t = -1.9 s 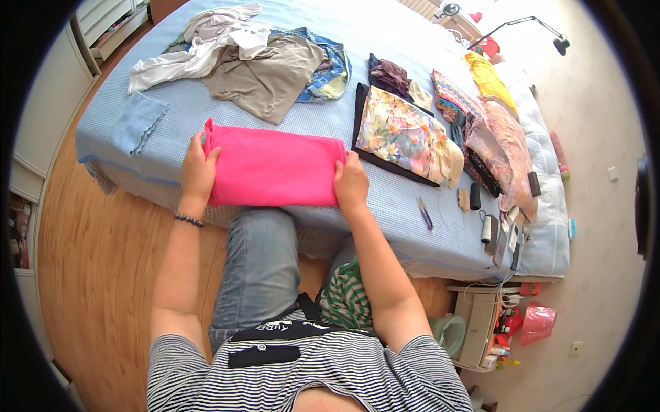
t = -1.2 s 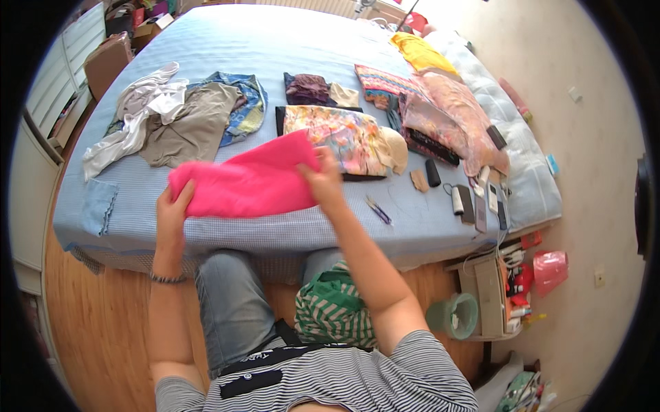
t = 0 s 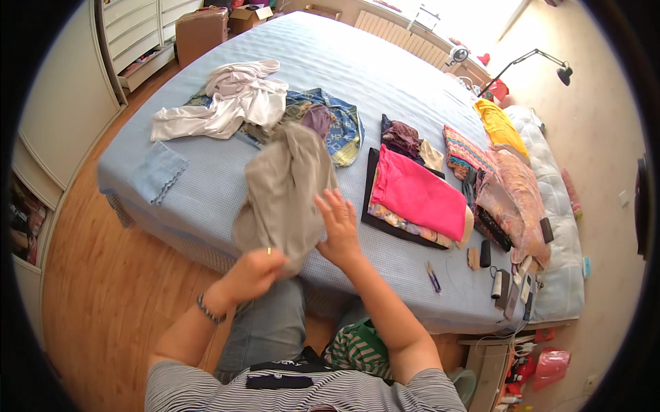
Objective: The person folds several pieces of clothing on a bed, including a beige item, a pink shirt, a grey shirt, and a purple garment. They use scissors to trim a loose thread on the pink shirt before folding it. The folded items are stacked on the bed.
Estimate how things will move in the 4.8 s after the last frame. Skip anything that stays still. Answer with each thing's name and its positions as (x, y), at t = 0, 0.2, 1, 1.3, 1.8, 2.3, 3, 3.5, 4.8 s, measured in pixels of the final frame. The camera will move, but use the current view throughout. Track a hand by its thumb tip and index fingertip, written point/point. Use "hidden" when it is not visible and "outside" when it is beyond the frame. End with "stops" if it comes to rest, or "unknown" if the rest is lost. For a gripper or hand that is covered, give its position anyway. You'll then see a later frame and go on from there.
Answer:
grey-beige underwear: (284, 198) (271, 236) (298, 200) (290, 249) (279, 267) (299, 254) (294, 224) (295, 201) (287, 289)
left hand: (279, 266)/(283, 261) (233, 300)/(238, 292) (167, 197)/(183, 178) (240, 283)/(241, 276) (198, 254)/(205, 246) (181, 193)/(190, 182) (168, 184)/(180, 174) (176, 123)/(197, 120) (298, 355)/(302, 338)
right hand: (322, 230)/(325, 198) (335, 235)/(328, 218) (410, 237)/(409, 233) (308, 305)/(319, 281) (358, 259)/(351, 242) (432, 237)/(419, 217) (445, 226)/(440, 212) (453, 186)/(444, 162) (347, 330)/(345, 318)

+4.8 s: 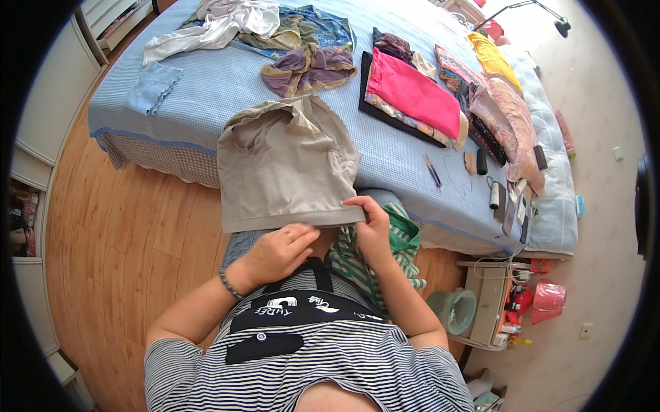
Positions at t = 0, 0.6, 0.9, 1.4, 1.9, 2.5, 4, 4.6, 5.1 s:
grey-beige underwear: (289, 165) (291, 165) (302, 196) (288, 191) (230, 215) (239, 138) (279, 174) (276, 173) (275, 167)
left hand: (303, 246)/(306, 224) (285, 152)/(288, 142) (229, 153)/(262, 152) (249, 198)/(246, 179) (213, 190)/(230, 176) (93, 166)/(101, 141) (286, 127)/(286, 102) (274, 119)/(264, 116) (225, 105)/(238, 105)
right hand: (353, 215)/(349, 200) (302, 233)/(313, 237) (403, 156)/(389, 162) (328, 202)/(314, 168) (234, 223)/(228, 184) (366, 135)/(352, 116) (444, 397)/(403, 410) (370, 278)/(342, 267) (325, 154)/(325, 154)

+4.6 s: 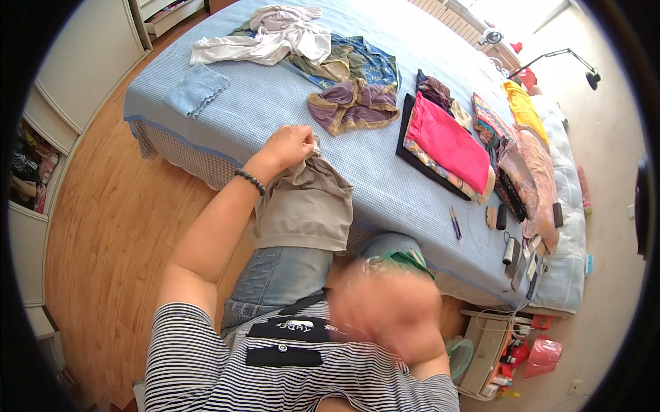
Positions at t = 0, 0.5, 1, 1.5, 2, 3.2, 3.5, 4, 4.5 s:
grey-beige underwear: (306, 203) (307, 196) (320, 210) (323, 180) (315, 174) (325, 180) (355, 192) (382, 113) (335, 166)
left hand: (313, 150)/(304, 145) (267, 126)/(280, 128) (285, 167)/(306, 171) (326, 117)/(334, 114) (310, 114)/(313, 106) (224, 189)/(239, 177) (218, 113)/(243, 106) (238, 77)/(269, 68) (255, 209)/(259, 202)
right hand: (393, 325)/(371, 313) (357, 192)/(356, 192) (386, 182)/(383, 182) (356, 131)/(353, 122) (336, 172)/(346, 168) (414, 226)/(413, 206) (473, 192)/(473, 171) (485, 151)/(480, 128) (401, 226)/(395, 211)

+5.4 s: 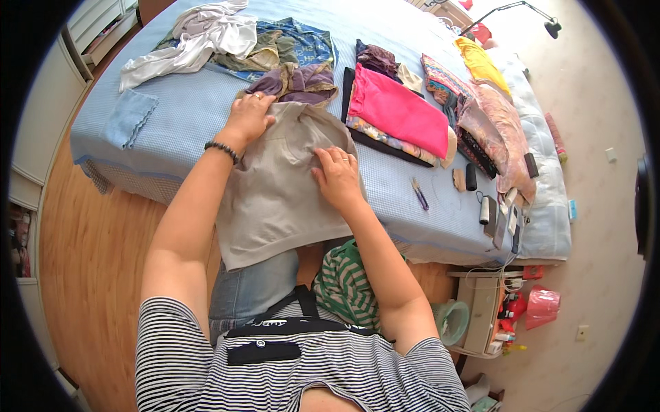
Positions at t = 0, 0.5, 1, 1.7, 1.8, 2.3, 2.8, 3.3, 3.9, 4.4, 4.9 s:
grey-beige underwear: (286, 182) (289, 183) (290, 206) (284, 209) (284, 208) (288, 206) (268, 162) (281, 155) (301, 149) (299, 149) (283, 183)
left hand: (269, 117)/(269, 101) (273, 113)/(266, 109) (291, 244)/(297, 233) (210, 200)/(207, 195) (199, 200)/(193, 199) (210, 195)/(216, 193) (176, 167)/(199, 160) (232, 159)/(233, 150) (290, 150)/(290, 126) (251, 143)/(246, 140) (245, 174)/(243, 167)
right hand: (318, 169)/(322, 157) (343, 169)/(345, 161) (358, 182)/(349, 186) (352, 178)/(352, 164) (355, 175)/(357, 168) (364, 166)/(366, 164) (343, 123)/(355, 110) (258, 179)/(260, 155) (304, 168)/(316, 141) (280, 197)/(282, 171) (315, 227)/(301, 214)

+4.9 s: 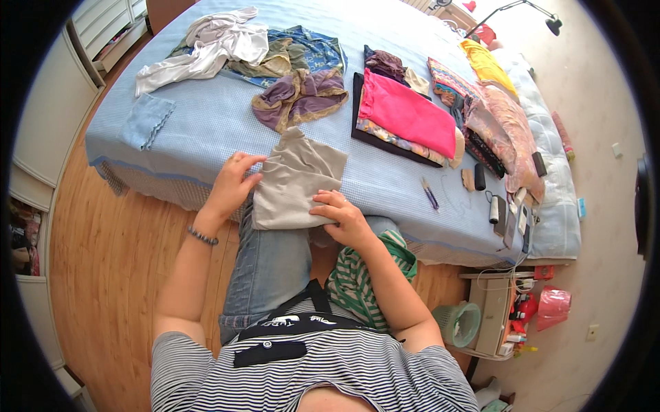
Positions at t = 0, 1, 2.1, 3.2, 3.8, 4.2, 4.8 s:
grey-beige underwear: (297, 182) (313, 163) (331, 193) (225, 174) (157, 111) stops
purple underwear with tan lace trim: (299, 98) (299, 98) (299, 98) (299, 98) (299, 98) (280, 144) (270, 167)
left hand: (260, 174)/(259, 168) (288, 152)/(280, 151) (292, 167)/(302, 165) (199, 174)/(211, 161) (140, 132)/(138, 129) (252, 147)/(243, 130) (246, 155)/(256, 155)
right hand: (329, 225)/(314, 212) (338, 159)/(353, 150) (351, 207)/(352, 182) (318, 181)/(317, 170) (298, 143)/(301, 128) (251, 194)/(254, 187) (300, 174)/(303, 167)

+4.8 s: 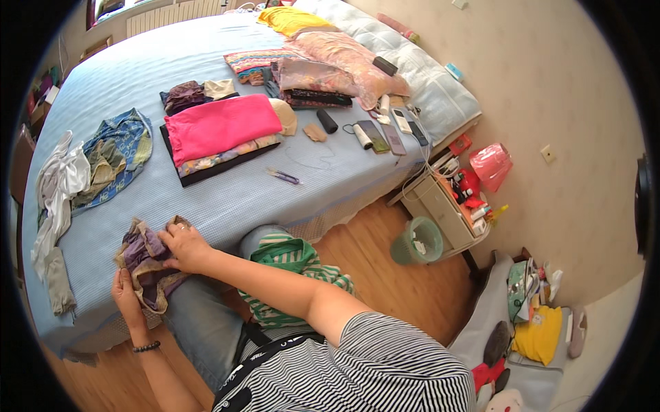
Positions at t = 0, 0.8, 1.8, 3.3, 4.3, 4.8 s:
purple underwear with tan lace trim: (150, 263) (169, 274) (173, 252) (156, 327) (141, 284) (120, 255)
left hand: (127, 269)/(133, 262) (144, 281)/(131, 263) (121, 291)/(118, 272) (106, 332)/(102, 316) (82, 335)/(77, 328) (48, 298)/(42, 285)
right hand: (172, 250)/(169, 243) (183, 252)/(155, 248) (200, 213)/(189, 203) (184, 287)/(162, 282) (187, 206)/(181, 208) (172, 188)/(169, 187)

